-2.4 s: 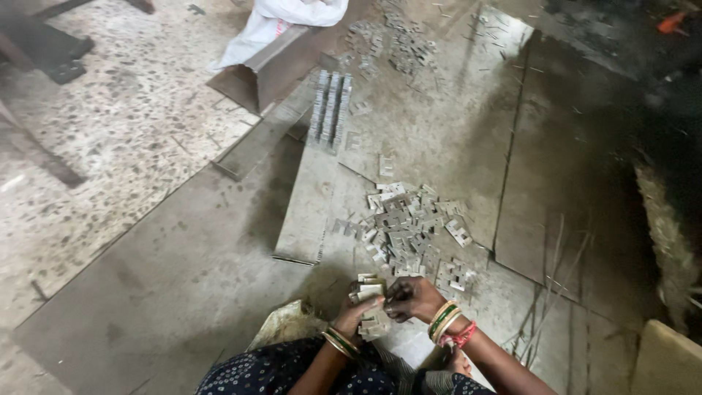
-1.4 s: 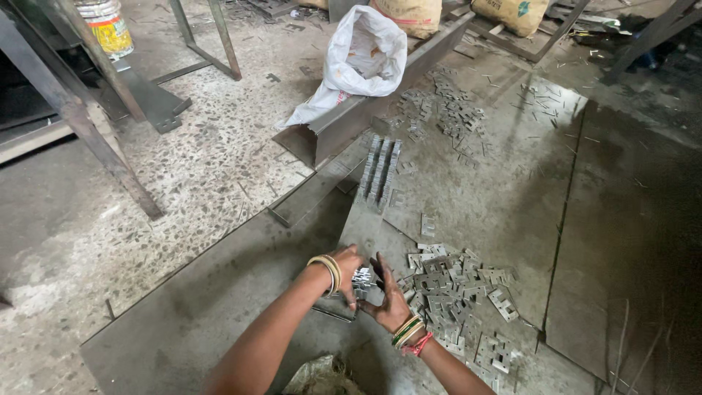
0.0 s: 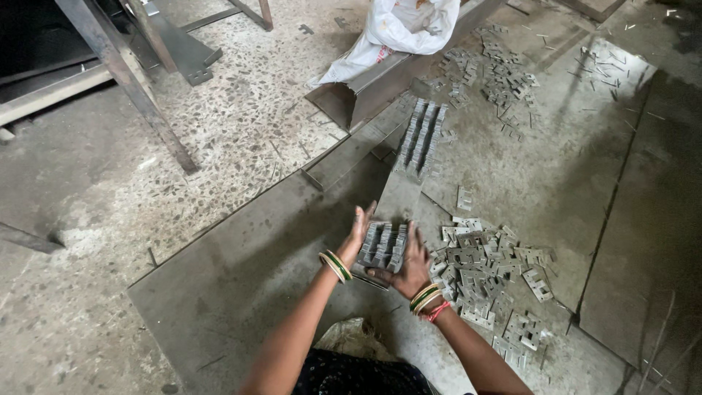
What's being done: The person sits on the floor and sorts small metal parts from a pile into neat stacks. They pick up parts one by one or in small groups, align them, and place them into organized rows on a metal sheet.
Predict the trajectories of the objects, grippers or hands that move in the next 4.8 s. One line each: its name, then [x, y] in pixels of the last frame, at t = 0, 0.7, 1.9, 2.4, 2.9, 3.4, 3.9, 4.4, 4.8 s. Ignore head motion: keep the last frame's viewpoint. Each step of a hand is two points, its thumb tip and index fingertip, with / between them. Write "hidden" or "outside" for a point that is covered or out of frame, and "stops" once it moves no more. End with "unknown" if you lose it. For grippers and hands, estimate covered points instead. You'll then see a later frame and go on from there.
stack of E-shaped metal plates: [384, 247] [382, 252] [412, 182] [413, 185] [414, 184] [404, 185] stops
left hand: [354, 209]/[373, 203] [369, 214]/[383, 216] [403, 247]/[384, 203] [395, 173]/[377, 161] [404, 145]/[399, 143] [469, 329]/[461, 282] [443, 364]/[433, 327] [422, 357]/[416, 336] [427, 356]/[423, 336]
right hand: [370, 275]/[414, 224] [382, 278]/[416, 227] [396, 207]/[410, 165] [399, 212]/[448, 172] [394, 206]/[437, 163] [502, 293]/[517, 276] [506, 291]/[512, 272] [486, 239]/[508, 218] [487, 260]/[505, 240]

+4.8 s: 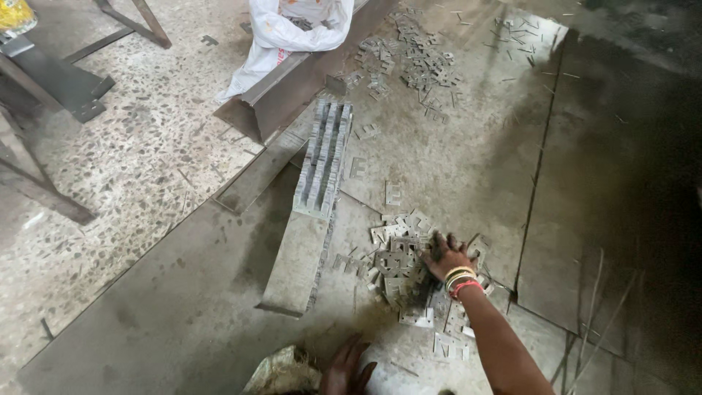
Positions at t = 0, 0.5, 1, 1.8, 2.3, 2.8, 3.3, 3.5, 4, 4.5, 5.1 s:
bunch of E-shaped metal plates: hidden hidden hidden [351, 344] [353, 345] [344, 339] [342, 343] [344, 342] [344, 341] [343, 336] [341, 333]
left hand: [371, 365]/[365, 345] [366, 367]/[359, 344] [370, 355]/[364, 335] [336, 322]/[355, 317] [345, 322]/[347, 314] [347, 330]/[347, 316] [351, 336]/[347, 317] [346, 328]/[346, 315] [352, 343]/[349, 320] [353, 313]/[351, 293] [355, 318]/[358, 296]
right hand: [420, 254]/[437, 230] [418, 285]/[442, 270] [440, 304]/[448, 291] [381, 305]/[384, 291] [377, 324]/[383, 312] [390, 320]/[389, 306] [395, 321]/[379, 309] [379, 328]/[381, 318] [386, 272]/[391, 263] [382, 303]/[376, 286] [390, 290]/[387, 279]

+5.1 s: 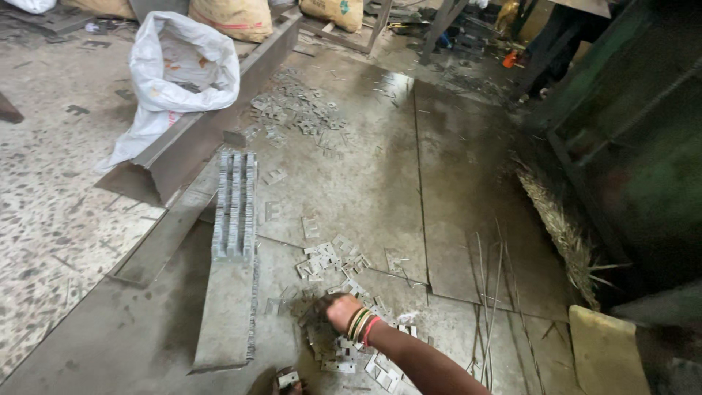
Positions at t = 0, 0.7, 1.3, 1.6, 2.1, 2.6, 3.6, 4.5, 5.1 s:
bunch of E-shaped metal plates: [288, 381] [298, 385] [295, 394] [303, 385] [312, 388] [311, 389] [305, 393] [293, 394] [293, 389]
left hand: [300, 359]/[298, 336] [317, 356]/[308, 335] [309, 384]/[302, 360] outside/[312, 370] [316, 383]/[314, 365] [320, 383]/[309, 362] [312, 383]/[297, 370] [298, 377]/[295, 367] [265, 373]/[292, 367]
right hand: [327, 316]/[322, 307] [340, 352]/[324, 339] [372, 303]/[369, 294] [370, 314]/[368, 300] [376, 313]/[362, 303] [359, 342]/[365, 328] [352, 328]/[352, 323] [335, 344]/[337, 340] [338, 336]/[317, 327]

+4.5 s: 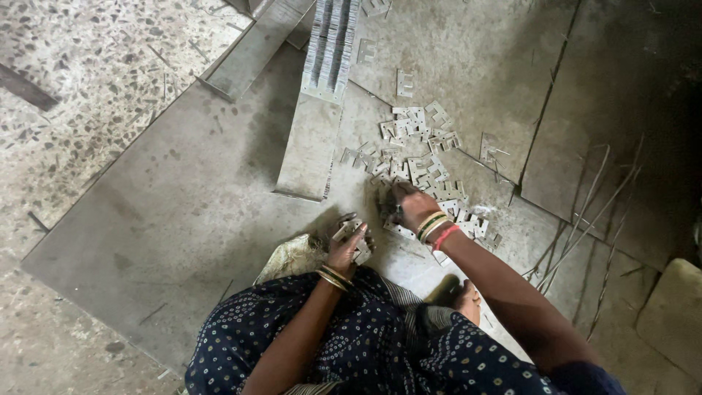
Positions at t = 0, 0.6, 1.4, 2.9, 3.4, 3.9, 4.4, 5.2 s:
bunch of E-shaped metal plates: [353, 239] [355, 235] [364, 239] [373, 246] [379, 241] [371, 249] [376, 240] [367, 247]
left hand: [362, 227]/[359, 218] [332, 213]/[358, 217] [351, 219]/[366, 223] [354, 218]/[379, 227] [364, 214]/[387, 225] [359, 221]/[380, 226] [354, 215]/[385, 227] [348, 220]/[375, 226]
right hand: [402, 211]/[404, 208] [408, 205]/[388, 190] [402, 204]/[405, 200] [466, 211]/[465, 202] [444, 218]/[437, 211] [428, 191]/[442, 180] [426, 214]/[435, 195] [410, 178]/[422, 171]

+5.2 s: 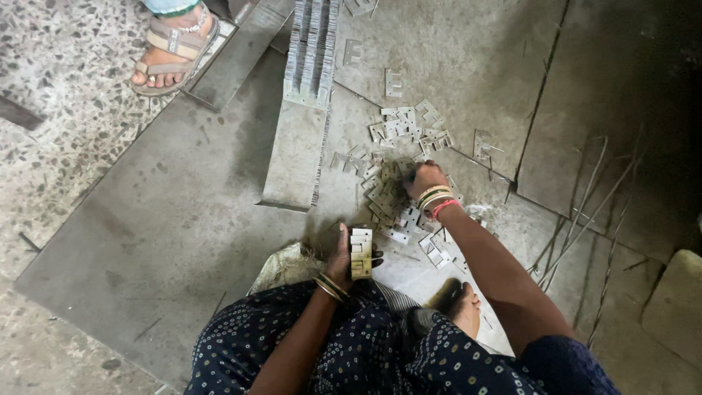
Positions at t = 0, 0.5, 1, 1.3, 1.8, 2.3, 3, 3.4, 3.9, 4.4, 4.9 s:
left hand: [339, 226]/[368, 230] [346, 220]/[375, 230] [346, 224]/[365, 229] [348, 223]/[366, 226] [364, 237]/[372, 236] [364, 234]/[369, 232] [364, 232]/[374, 231] [362, 235]/[371, 233] [367, 233]/[376, 232] [371, 234]/[374, 227] [373, 236]/[379, 234]
right hand: [401, 181]/[414, 173] [414, 212]/[416, 194] [417, 193]/[423, 189] [431, 201]/[433, 195] [430, 210]/[433, 193] [429, 214]/[434, 201] [423, 223]/[407, 207] [422, 193]/[423, 190] [462, 231]/[453, 213] [452, 226]/[456, 215] [467, 225]/[467, 219]

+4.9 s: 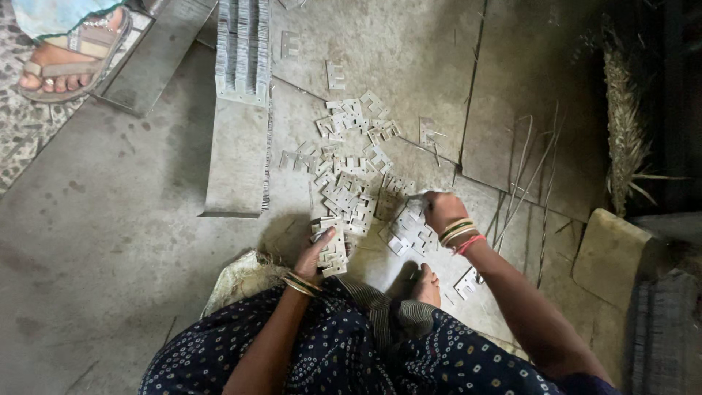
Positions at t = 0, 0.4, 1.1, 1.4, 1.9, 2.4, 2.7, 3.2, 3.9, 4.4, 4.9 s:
right hand: [421, 211]/[421, 205] [427, 213]/[430, 203] [413, 230]/[420, 226] [428, 234]/[445, 225] [397, 229]/[392, 219] [415, 226]/[407, 221] [391, 239]/[396, 219] [427, 222]/[439, 215] [396, 197]/[400, 187] [395, 189]/[397, 166] [369, 214]/[378, 207]

